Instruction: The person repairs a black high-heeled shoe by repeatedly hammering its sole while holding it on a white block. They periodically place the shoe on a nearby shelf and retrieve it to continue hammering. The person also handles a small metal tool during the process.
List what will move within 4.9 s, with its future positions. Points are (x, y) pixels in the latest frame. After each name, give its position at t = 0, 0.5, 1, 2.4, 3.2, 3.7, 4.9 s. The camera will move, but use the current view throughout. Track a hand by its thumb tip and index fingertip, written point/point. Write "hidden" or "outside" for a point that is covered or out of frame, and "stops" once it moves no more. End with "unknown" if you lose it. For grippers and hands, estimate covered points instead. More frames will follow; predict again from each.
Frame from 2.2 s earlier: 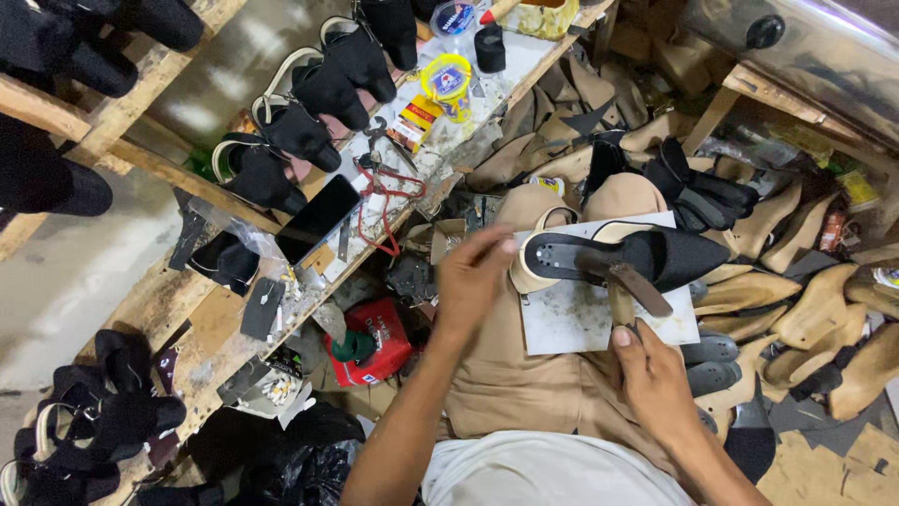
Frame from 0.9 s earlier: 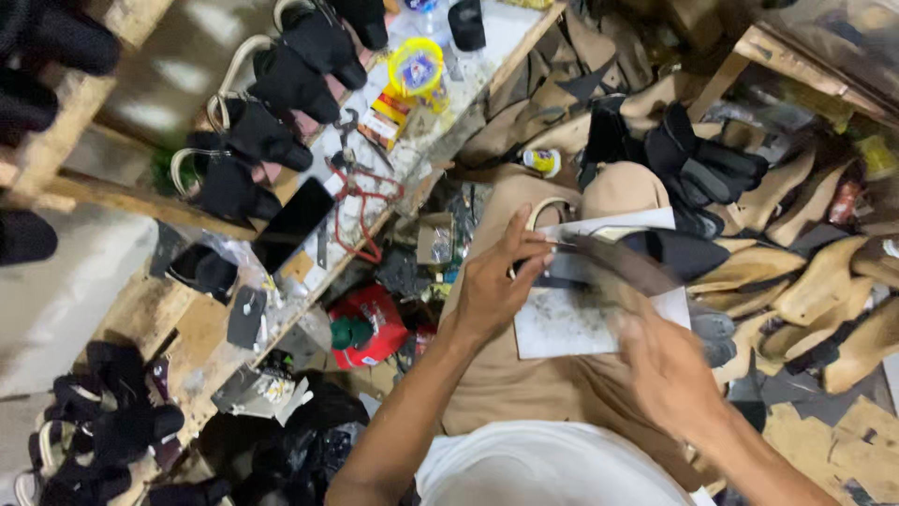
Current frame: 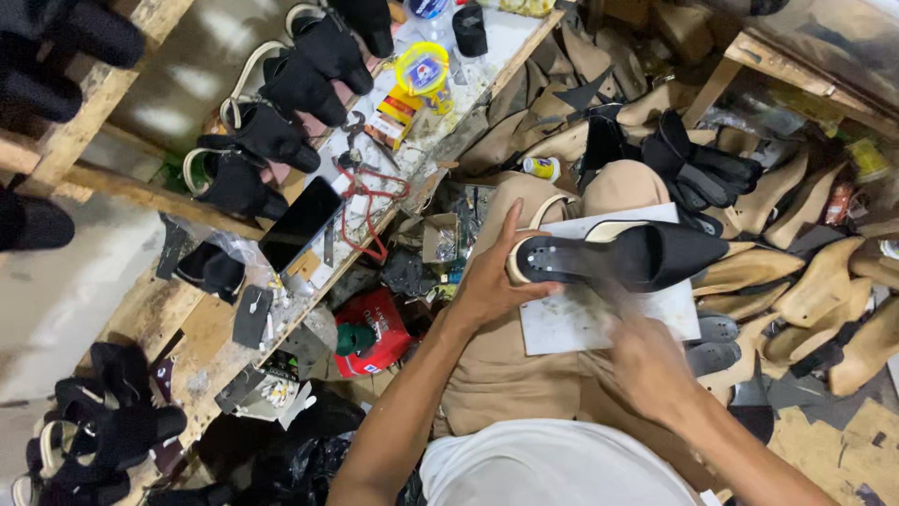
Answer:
cobbler's hammer: (618, 298) (799, 395) (535, 388) (549, 381) stops
black high-heeled shoe: (621, 257) (616, 262) (613, 263) (589, 266) (561, 219) (560, 177) (505, 129)
left hand: (555, 295)/(513, 200) (550, 301)/(510, 204) (526, 290)/(494, 220) (491, 303)/(489, 239) (551, 186)/(542, 146) (547, 146)/(515, 122) (476, 84)/(450, 64)
right hand: (625, 336)/(631, 345) (625, 317)/(629, 337) (557, 393)/(570, 356) (537, 294)/(538, 226) (633, 267)/(618, 234) (646, 172)/(638, 164) (586, 127)/(575, 125)

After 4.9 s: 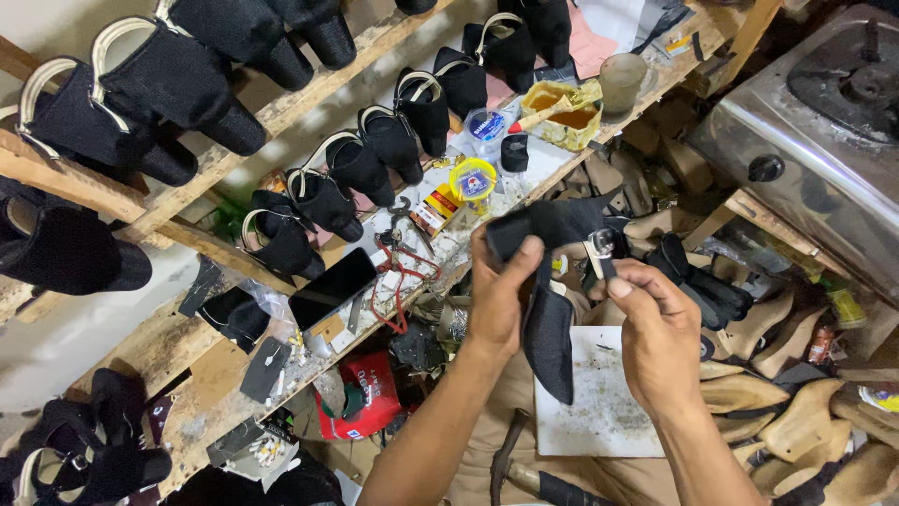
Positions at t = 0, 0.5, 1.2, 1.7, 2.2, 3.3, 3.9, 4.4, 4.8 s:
black high-heeled shoe: (548, 274) (644, 263) outside outside outside hidden hidden hidden hidden
black high-heeled shoe: hidden hidden hidden hidden outside (627, 373) (637, 367) (636, 373) (623, 360)
left hand: (532, 240)/(510, 214) (652, 365)/(647, 316) (502, 165)/(501, 151) (522, 174)/(525, 166) (522, 167)/(522, 153) (558, 404)/(568, 335) (554, 357)/(541, 316) (523, 338)/(521, 324) (422, 322)/(423, 309)
right hand: (617, 290)/(607, 285) (686, 304)/(662, 280) outside unknown

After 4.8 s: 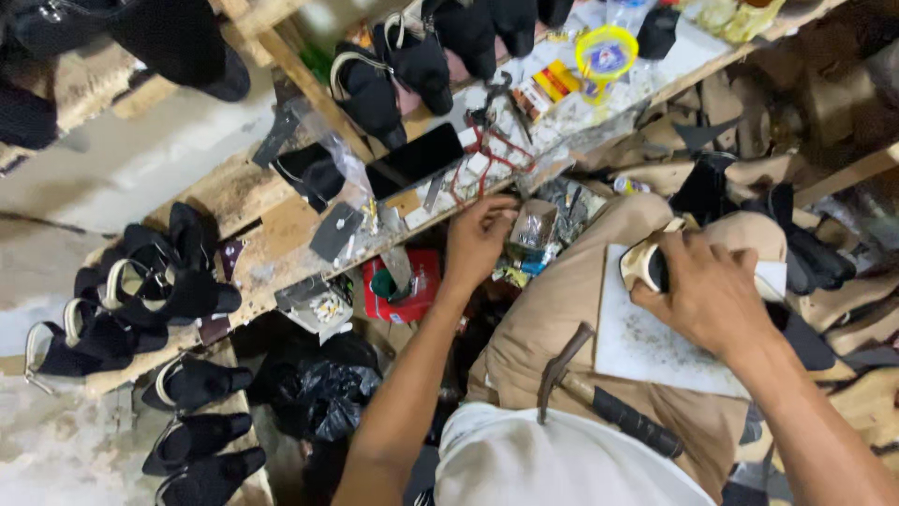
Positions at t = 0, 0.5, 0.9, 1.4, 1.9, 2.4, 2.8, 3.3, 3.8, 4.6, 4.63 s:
cobbler's hammer: (597, 399) (587, 400) (583, 397) (705, 342) (714, 339) (744, 365) (783, 344) outside (725, 339) (717, 351) (719, 353)
black high-heeled shoe: (737, 302) (733, 328) (733, 328) (733, 328) (755, 338) (750, 328) (722, 332) (739, 338) (721, 327) (734, 326) (734, 326)
left hand: (511, 218)/(513, 205) (545, 226)/(546, 228) (549, 234)/(557, 224) (603, 248)/(606, 240) (680, 294)/(689, 247) (672, 289)/(659, 226) (690, 339)/(677, 236) (683, 331)/(651, 230) (677, 331)/(647, 231) (538, 232)/(540, 229) (540, 231)/(542, 227)
right hand: (636, 292)/(666, 243) (607, 410)/(613, 393) (596, 427)/(604, 403) (737, 363)/(708, 370) (753, 394)/(768, 333) (767, 396)/(770, 340) (818, 403)/(816, 361) outside/(826, 455) (752, 377)/(749, 386) (722, 384)/(703, 392) (726, 386)/(707, 393)

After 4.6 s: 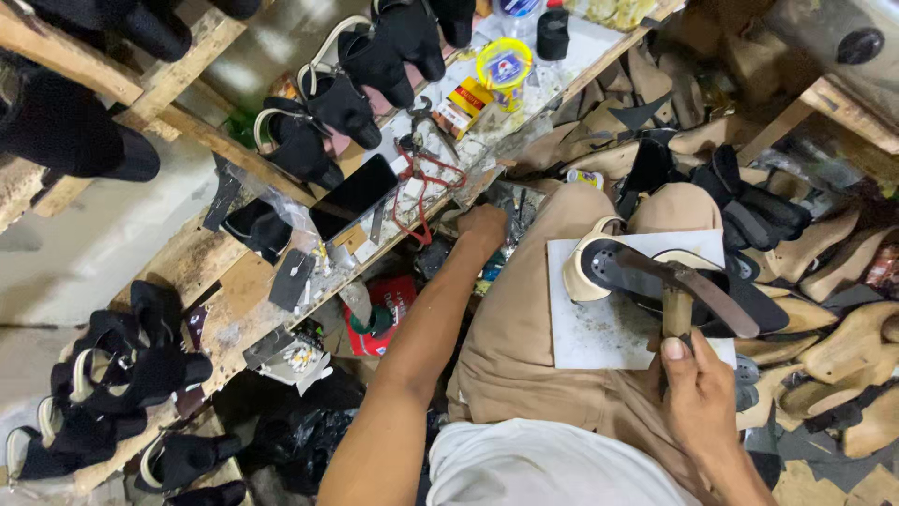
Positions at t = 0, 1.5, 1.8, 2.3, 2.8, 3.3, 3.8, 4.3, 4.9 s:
cobbler's hammer: (677, 315) (772, 416) (725, 384) (898, 452) (666, 344) (799, 449) (755, 347) (749, 343) (695, 334)
black high-heeled shoe: (671, 285) (699, 316) (711, 313) (688, 308) (689, 307) (694, 305) (677, 296) (677, 296) (703, 302)
left hand: (492, 231)/(494, 227) (624, 307)/(643, 280) (618, 305)/(629, 266) (615, 321)/(611, 229) (612, 310)/(608, 233) (616, 314)/(609, 228) (488, 238)/(490, 236) (486, 237)/(494, 232) (612, 262)/(624, 242)
right hand: (673, 346)/(661, 356) (740, 430)/(706, 422) (696, 403)/(672, 366) (814, 449)/(796, 422) (683, 376)/(682, 374) (673, 365)/(680, 362) (743, 364)/(698, 374) (731, 365)/(692, 379) (688, 365)/(670, 380)

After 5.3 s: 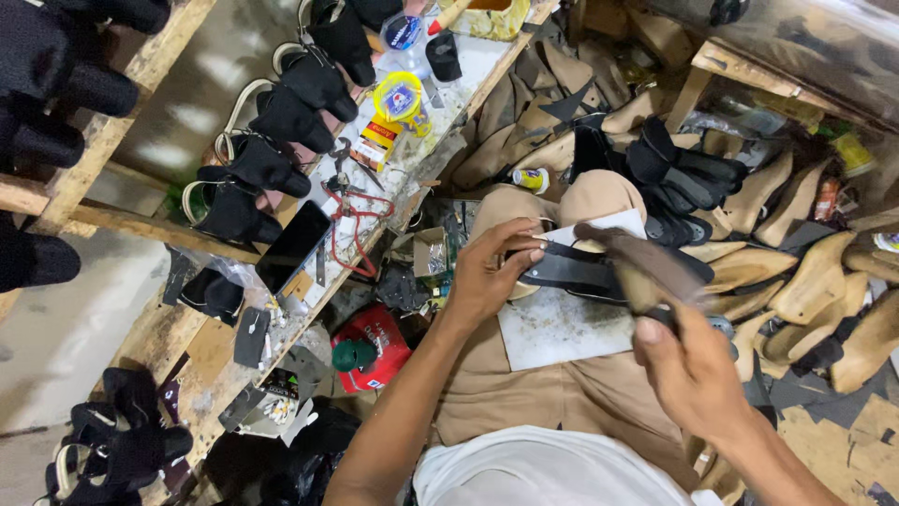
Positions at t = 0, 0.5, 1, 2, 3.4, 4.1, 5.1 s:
cobbler's hammer: (643, 291) (599, 280) (626, 272) (749, 327) (529, 385) stops
left hand: (537, 255)/(536, 221) (541, 250)/(526, 206) (551, 284)/(515, 200) (544, 299)/(522, 214) (526, 278)/(493, 222) (524, 292)/(511, 260) (519, 278)/(504, 231)
right hand: (645, 323)/(636, 304) (615, 306)/(616, 307) (648, 308)/(645, 329) (650, 329)/(632, 326) (538, 271)/(542, 242) (537, 265)/(542, 239) (536, 271)/(537, 230)

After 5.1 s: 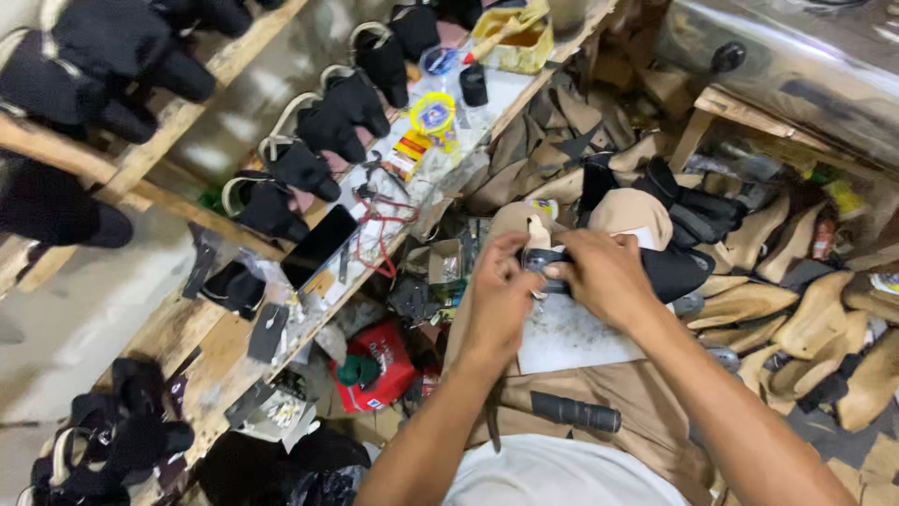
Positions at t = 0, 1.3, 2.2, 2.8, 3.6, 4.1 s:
black high-heeled shoe: (618, 267) (557, 153) (554, 143) (597, 67) outside outside
left hand: (542, 268)/(529, 226) (530, 143)/(508, 107) (531, 128)/(511, 95) (561, 121)/(543, 47) (552, 195)/(555, 188) (553, 190)/(554, 180)
right hand: (556, 268)/(557, 231) (604, 149)/(599, 135) (593, 125)/(592, 123) (608, 106)/(607, 95) outside outside

